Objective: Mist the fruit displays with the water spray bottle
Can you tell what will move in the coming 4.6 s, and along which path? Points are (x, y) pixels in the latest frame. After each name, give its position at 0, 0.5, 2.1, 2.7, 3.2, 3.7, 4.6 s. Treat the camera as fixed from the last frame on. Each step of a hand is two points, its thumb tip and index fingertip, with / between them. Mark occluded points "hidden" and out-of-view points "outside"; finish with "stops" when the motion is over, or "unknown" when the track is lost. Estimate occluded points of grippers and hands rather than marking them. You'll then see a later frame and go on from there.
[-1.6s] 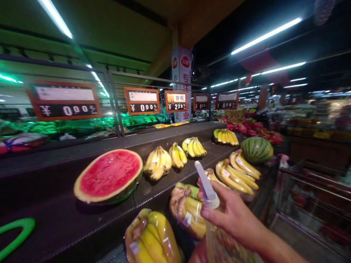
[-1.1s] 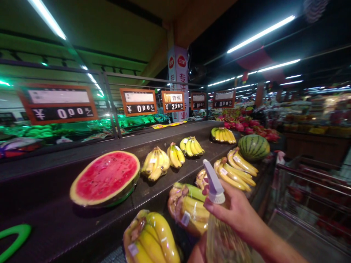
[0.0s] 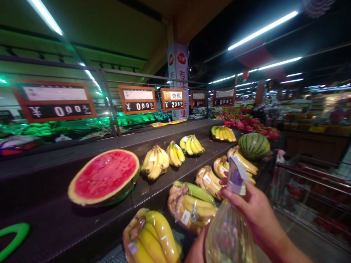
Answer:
clear spray bottle with white trigger nozzle: (231, 223) (232, 224) (216, 231) (219, 250) (232, 256) (249, 256) (269, 244)
right hand: (222, 188)/(221, 182) (224, 189)/(223, 183) (196, 208)/(191, 188) (200, 245)/(187, 208) (211, 236)/(200, 200) (228, 219)/(225, 205) (253, 201)/(250, 193)

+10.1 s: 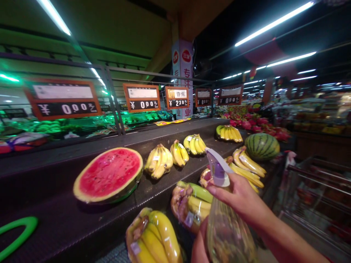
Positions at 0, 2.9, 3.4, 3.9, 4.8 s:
clear spray bottle with white trigger nozzle: (225, 217) outside outside (295, 262) outside
right hand: (207, 186)/(207, 179) outside/(197, 258) (242, 220)/(242, 216) (271, 210)/(269, 208) (286, 209)/(280, 202)

